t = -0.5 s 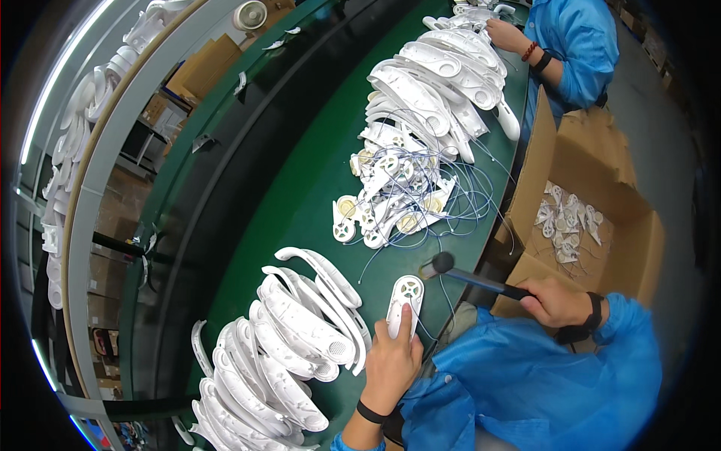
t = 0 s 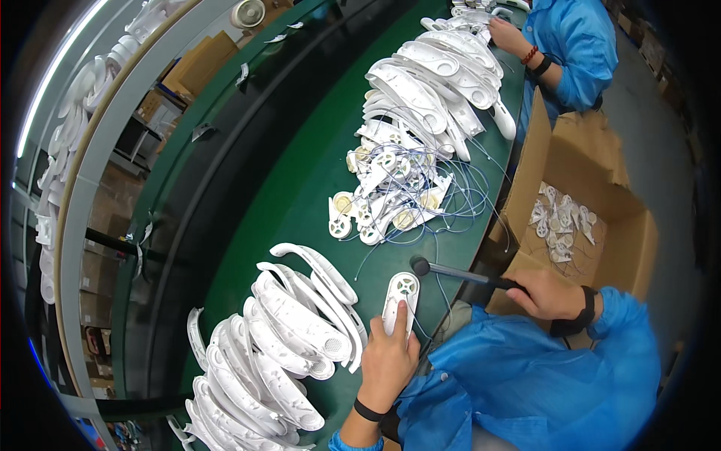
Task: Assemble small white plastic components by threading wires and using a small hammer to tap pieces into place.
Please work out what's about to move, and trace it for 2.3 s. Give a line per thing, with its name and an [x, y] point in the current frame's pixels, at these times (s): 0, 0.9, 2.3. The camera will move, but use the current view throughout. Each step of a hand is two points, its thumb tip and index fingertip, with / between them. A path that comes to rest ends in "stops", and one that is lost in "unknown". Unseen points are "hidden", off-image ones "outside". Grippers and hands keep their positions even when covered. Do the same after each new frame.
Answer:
small black-handled hammer: [464, 275] [443, 282] hidden
curved white plastic shell with wire: [400, 304] [321, 204] [212, 166]
left hand: [410, 338]/[399, 306] [371, 387]/[310, 370] [346, 380]/[320, 367]
right hand: [509, 296]/[504, 282] [362, 150]/[356, 162] [231, 286]/[207, 284]

